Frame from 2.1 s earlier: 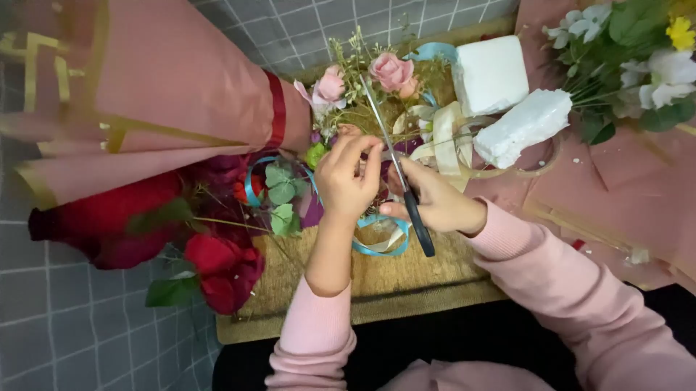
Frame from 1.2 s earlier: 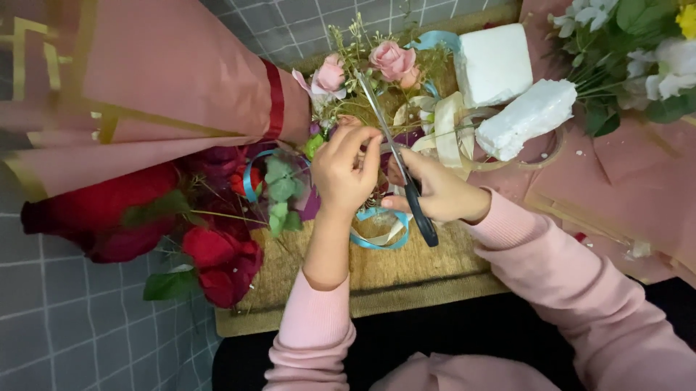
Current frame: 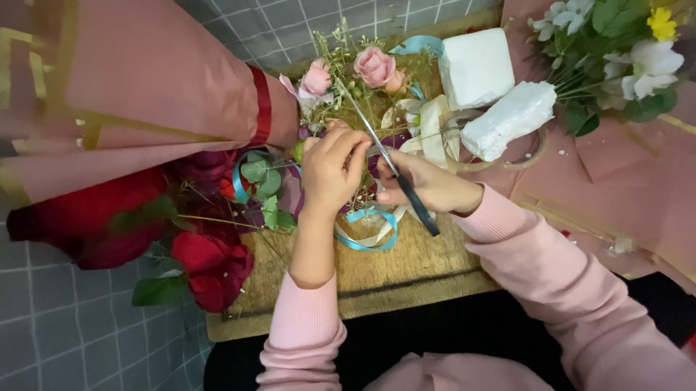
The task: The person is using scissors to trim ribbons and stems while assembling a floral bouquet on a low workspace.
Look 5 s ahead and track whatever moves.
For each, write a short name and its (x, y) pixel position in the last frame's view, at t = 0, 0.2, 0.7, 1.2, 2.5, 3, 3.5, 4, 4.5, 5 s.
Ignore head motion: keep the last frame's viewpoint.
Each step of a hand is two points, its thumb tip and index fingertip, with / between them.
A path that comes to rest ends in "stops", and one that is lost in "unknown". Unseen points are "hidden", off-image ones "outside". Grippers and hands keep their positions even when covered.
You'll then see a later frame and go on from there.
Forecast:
green eucalyptus sprig with long stem: (265, 174) (265, 172) (262, 175) (270, 174) (270, 180) (267, 183) (268, 193) (267, 188) (267, 188) (275, 186)
left hand: (369, 141)/(369, 140) (367, 141)/(368, 139) (368, 142)/(368, 142) (370, 142)/(368, 141) (368, 141)/(371, 138) (355, 136)/(358, 131) (325, 126)/(330, 121) (346, 134)/(351, 134) (360, 137)/(358, 136) (362, 134)/(360, 131)
right hand: (376, 199)/(387, 179) (378, 202)/(393, 182) (380, 205)/(392, 187) (383, 207)/(390, 185) (378, 209)/(378, 177) (366, 197)/(378, 160) (375, 201)/(376, 159) (382, 196)/(381, 149) (387, 200)/(395, 174) (364, 203)/(381, 186)

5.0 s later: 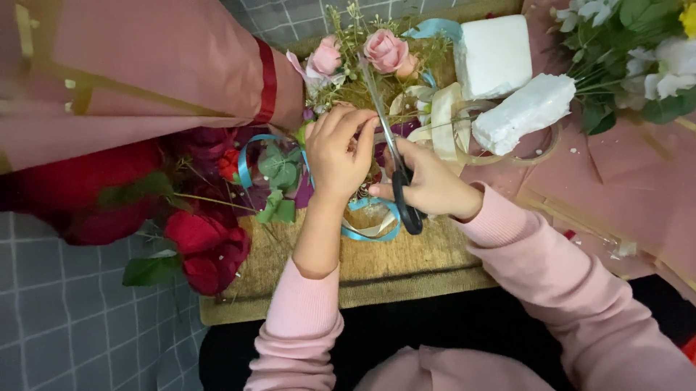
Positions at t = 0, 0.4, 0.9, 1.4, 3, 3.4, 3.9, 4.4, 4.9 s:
black-handled scissors: (394, 150) (398, 151) (400, 153) (409, 148) (407, 138) stops
green eucalyptus sprig with long stem: (283, 167) (277, 170) (267, 164) (280, 173) (287, 175) stops
right hand: (373, 191)/(391, 173) (389, 188)/(389, 169) (387, 199)/(401, 173) (413, 192)/(402, 169) (389, 180)/(394, 188) (447, 314)/(460, 305) unknown

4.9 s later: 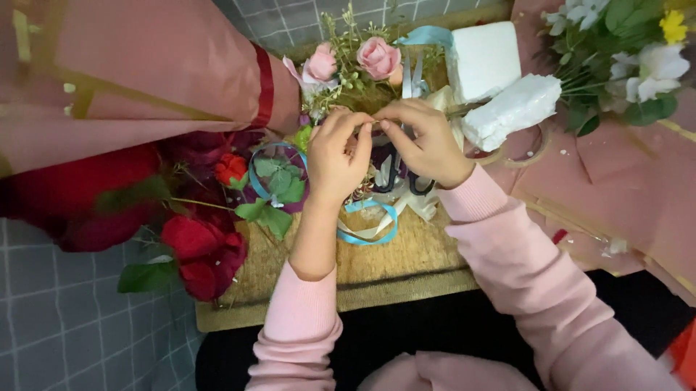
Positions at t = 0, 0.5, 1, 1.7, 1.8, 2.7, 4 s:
green eucalyptus sprig with long stem: (281, 179) (278, 191) (258, 182) (256, 170) (254, 168) (274, 175) (276, 175)
left hand: (367, 123)/(374, 119) (369, 120)/(373, 109) (369, 121)/(368, 120) (368, 128)/(369, 131) (369, 129)/(369, 134) (375, 129)/(376, 124) (372, 125)/(374, 124)
right hand: (385, 119)/(375, 118) (388, 113)/(378, 112) (389, 117)/(377, 116) (393, 123)/(375, 124) (393, 124)/(376, 127) (395, 120)/(391, 134) (388, 115)/(400, 97)

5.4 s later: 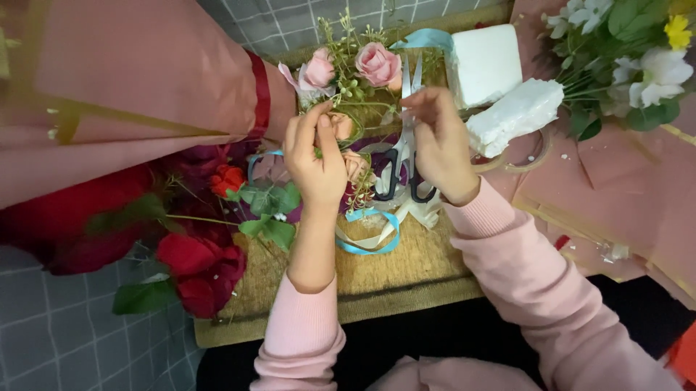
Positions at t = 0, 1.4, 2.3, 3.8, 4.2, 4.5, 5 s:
black-handled scissors: (407, 139) (411, 122) (428, 101) (446, 161) (451, 162) (440, 144) (431, 169)
green eucalyptus sprig with long stem: (274, 198) (279, 196) (271, 197) (148, 221) (126, 180) (148, 185) (210, 252)
left hand: (324, 117)/(332, 104) (331, 122)/(341, 110) (344, 93)/(347, 82) (376, 134)/(382, 126) (409, 141)/(414, 121) (413, 141)/(423, 126) (397, 135)/(404, 118)
right hand: (424, 118)/(411, 102) (394, 157)/(407, 127) (391, 155)/(446, 87) (472, 245)/(402, 151) (456, 266)/(404, 128) (434, 257)/(417, 114) (448, 300)/(402, 168)

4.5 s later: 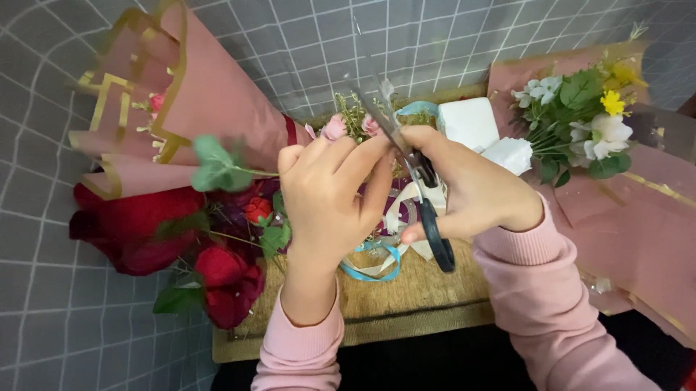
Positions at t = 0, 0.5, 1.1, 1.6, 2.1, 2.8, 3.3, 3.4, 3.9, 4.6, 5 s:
black-handled scissors: (411, 163) (405, 180) (422, 182) (416, 185) (421, 193) (417, 184) (418, 184) (418, 185) (413, 178) (395, 186) (393, 199)
green eucalyptus sprig with long stem: (224, 167) (251, 216) (258, 228) (259, 225) (235, 194) (266, 208) (284, 198) (286, 202) (234, 164) (235, 191) (261, 179)
left hand: (384, 152)/(388, 141) (375, 149)/(377, 137) (375, 158)/(378, 147) (381, 162)/(387, 151) (380, 169)/(387, 164) (376, 158)/(382, 144) (377, 157)/(386, 155) (381, 156)/(386, 155) (380, 153)/(382, 148) (382, 148)/(382, 149) (384, 178)/(385, 173)
right hand: (409, 246)/(394, 142) (415, 271)/(386, 182) (470, 255)/(417, 212) (443, 253)/(406, 205) (448, 261)/(432, 222) (425, 255)/(415, 212) (427, 257)/(419, 215) (422, 257)/(415, 213) (420, 247)/(423, 212) (384, 232)/(382, 207) (377, 239)/(374, 212)

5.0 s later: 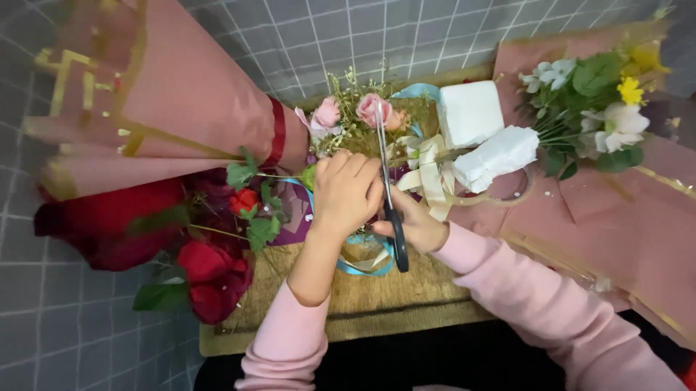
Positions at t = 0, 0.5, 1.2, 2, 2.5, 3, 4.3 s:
green eucalyptus sprig with long stem: (244, 172) (257, 187) (261, 181) (267, 186) (270, 186) (283, 192) (285, 194)
left hand: (377, 170)/(379, 164) (370, 162)/(367, 162) (367, 164)/(367, 163) (366, 165)/(367, 170) (365, 167)/(367, 174) stops
right hand: (370, 232)/(367, 203) (363, 231)/(375, 218) (382, 231)/(376, 209) (387, 232)/(388, 213) (389, 234)/(390, 215) (374, 236)/(387, 220) (379, 241)/(388, 222)

